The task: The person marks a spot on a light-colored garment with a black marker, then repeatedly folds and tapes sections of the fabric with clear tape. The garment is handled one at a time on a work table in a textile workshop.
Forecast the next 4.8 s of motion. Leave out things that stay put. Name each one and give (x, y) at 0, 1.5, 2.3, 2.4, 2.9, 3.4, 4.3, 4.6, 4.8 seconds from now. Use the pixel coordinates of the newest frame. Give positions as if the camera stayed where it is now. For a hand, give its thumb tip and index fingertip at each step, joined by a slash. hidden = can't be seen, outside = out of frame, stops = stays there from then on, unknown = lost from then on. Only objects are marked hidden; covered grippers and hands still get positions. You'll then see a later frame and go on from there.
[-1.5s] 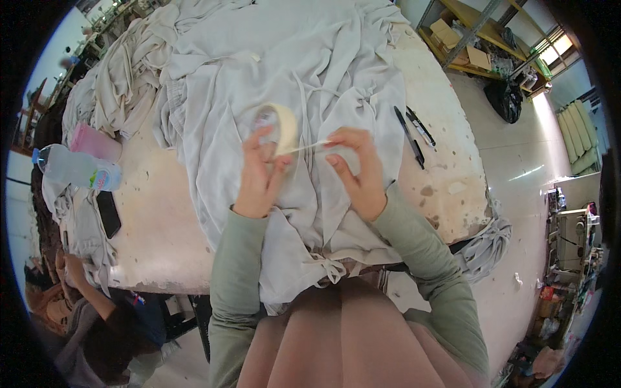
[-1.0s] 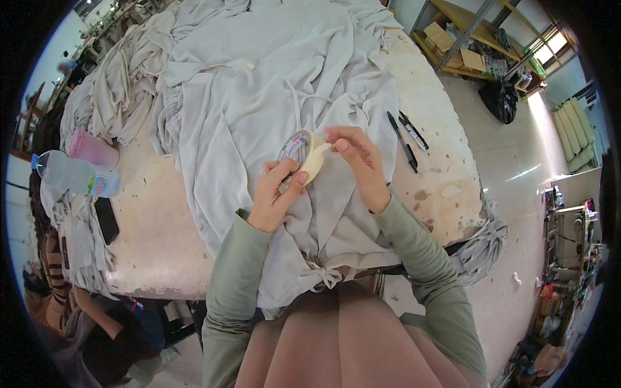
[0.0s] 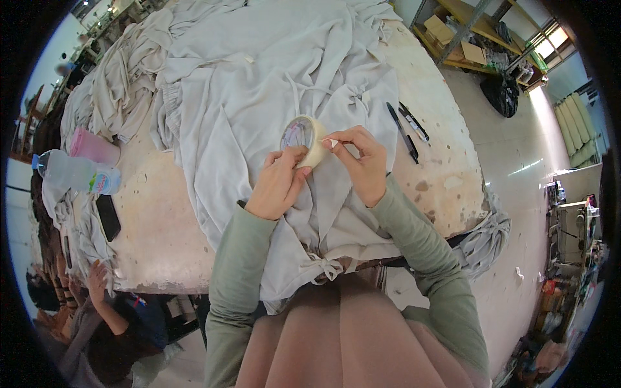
roll of masking tape: (304, 142) (278, 150) (456, 129) (457, 140) (461, 151) stops
strip of masking tape: (331, 143) (334, 149) (463, 108) (467, 117) (358, 190) (344, 173) (312, 192) stops
light grey drawstring trousers: (286, 145) (286, 145) (286, 145) (279, 165) (300, 145) (297, 162) (287, 155) (288, 152) (287, 150)
left hand: (306, 167)/(305, 154) (305, 171)/(312, 166) (304, 216)/(309, 191) (327, 230)/(339, 207) (288, 210)/(289, 176) (329, 229)/(326, 196) (330, 231)/(309, 200) (329, 232)/(310, 200) (328, 236)/(310, 199)
right hand: (331, 146)/(329, 136) (326, 139)/(329, 135) (448, 132)/(468, 109) (450, 151)/(464, 127) (347, 192)/(344, 182) (342, 164)/(332, 164) (314, 174)/(325, 143) (317, 163)/(329, 138) (361, 130)/(366, 119)

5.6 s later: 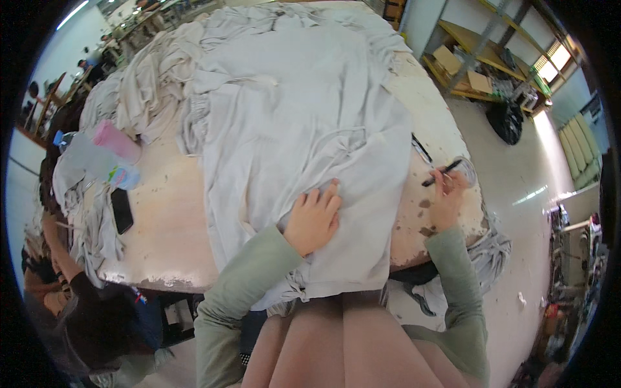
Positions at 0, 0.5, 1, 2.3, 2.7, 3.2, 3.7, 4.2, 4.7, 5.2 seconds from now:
black pen: (442, 173) (421, 143) (352, 175) (352, 177) (351, 178) (351, 178) (351, 176) (352, 174) (352, 174) (356, 172)
light grey drawstring trousers: (301, 160) (300, 166) (297, 186) stops
left hand: (332, 217)/(333, 201) (335, 223)/(334, 198) (345, 246)/(334, 215) stops
right hand: (436, 177)/(444, 173) (440, 147)/(424, 134) (322, 186)/(331, 189) (327, 192)/(340, 197) (327, 194)/(340, 198) (327, 192)/(341, 197) (329, 190)/(341, 196) (330, 188)/(343, 194) (332, 186)/(346, 191) (333, 183)/(346, 190)

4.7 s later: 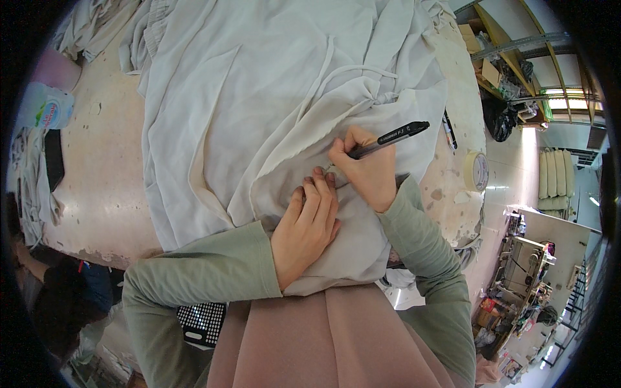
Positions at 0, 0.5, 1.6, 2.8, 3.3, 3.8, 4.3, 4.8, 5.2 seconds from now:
black pen: (381, 143) (390, 144) (389, 135) (393, 136) (394, 131) (417, 125) (391, 148) (380, 154) (380, 152)
right hand: (334, 142)/(351, 153) (337, 139)/(353, 153) (339, 139)/(353, 149) (345, 135)/(357, 150) (347, 129)/(359, 145) (389, 106)/(383, 126) (330, 151)/(349, 160) (325, 158)/(340, 166) (327, 155)/(343, 164)

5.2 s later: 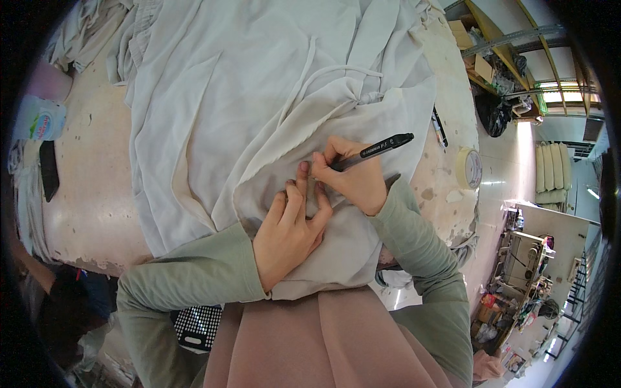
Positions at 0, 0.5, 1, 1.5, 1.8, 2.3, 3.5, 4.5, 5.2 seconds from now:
black pen: (367, 153) (366, 149) (371, 147) (372, 146) (373, 145) (377, 163) (363, 174) (360, 159) (362, 158)
left hand: (315, 223)/(316, 190) (316, 223)/(318, 189) (315, 222)/(318, 188) (317, 221)/(317, 188) (315, 222)/(318, 188) (311, 224)/(307, 195) (305, 225)/(308, 202) stops
right hand: (312, 157)/(329, 167) (316, 153)/(334, 165) (320, 149)/(336, 161) (323, 148)/(340, 160) (324, 147)/(342, 158) (315, 155)/(329, 167) (302, 177)/(318, 181) (307, 168)/(324, 177) (309, 164)/(327, 173)

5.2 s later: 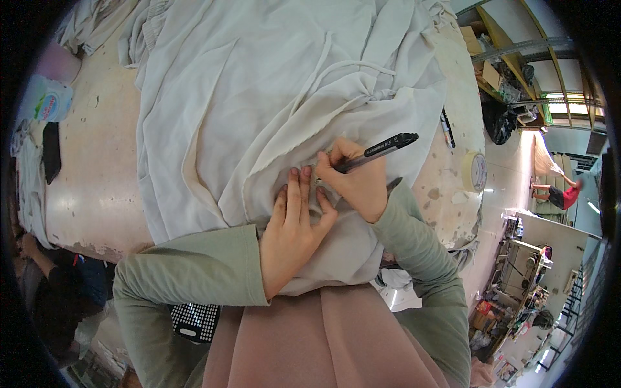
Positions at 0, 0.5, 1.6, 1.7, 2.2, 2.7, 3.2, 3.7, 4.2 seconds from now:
black pen: (372, 153) (373, 152) (378, 147) (379, 146) (382, 146) (383, 144) (388, 211) (380, 237) (479, 169)
light grey drawstring trousers: (279, 131) (279, 131) (279, 131) (279, 131) (279, 131) (279, 131) (279, 131) (279, 131) (271, 55)
left hand: (312, 218)/(315, 194) (311, 216)/(315, 194) (313, 220)/(320, 183) (313, 220)/(320, 183) (313, 217)/(319, 184) (314, 217)/(319, 185) (355, 247)/(368, 219) (335, 258)/(353, 223) (137, 154)/(145, 130)
right hand: (319, 156)/(336, 167) (323, 156)/(339, 166) (330, 148)/(343, 161) (331, 146)/(345, 159) (332, 145)/(348, 158) (335, 145)/(350, 158) (327, 155)/(327, 144) (332, 154)/(346, 139) (460, 149)/(461, 143)

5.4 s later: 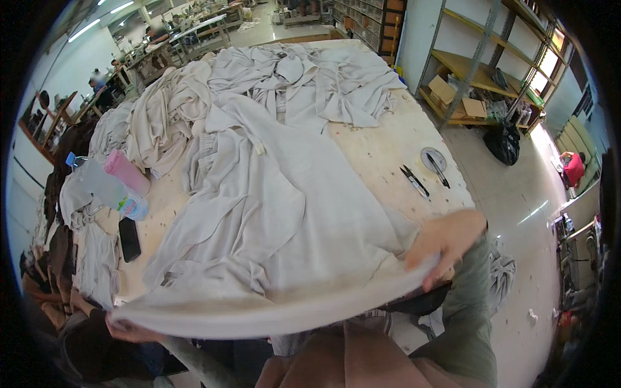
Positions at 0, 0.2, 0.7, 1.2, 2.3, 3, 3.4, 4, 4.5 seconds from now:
light grey drawstring trousers: (281, 247) (282, 218) (282, 208) (270, 216) (279, 254) (338, 254) (354, 266) (333, 267) (350, 268)
black and silver thread snips: (415, 181) (415, 181) (415, 181) (415, 181) (415, 181) (415, 181) (415, 181) (456, 174) (486, 168)
left hand: (120, 309)/(109, 311) (134, 249)/(123, 243) (157, 250)/(148, 253) (142, 256)/(139, 257) (179, 298)/(172, 292) (146, 301)/(138, 294) (201, 265)/(192, 255) (210, 268)/(206, 258) (211, 266)/(207, 257)
right hand: (420, 278)/(400, 265) (386, 159)/(384, 148) (419, 181)/(418, 184) (409, 152)/(411, 147) (335, 151)/(342, 140) (522, 169)/(513, 171) (503, 217)/(508, 217) (400, 188)/(406, 190) (490, 164)/(482, 169)

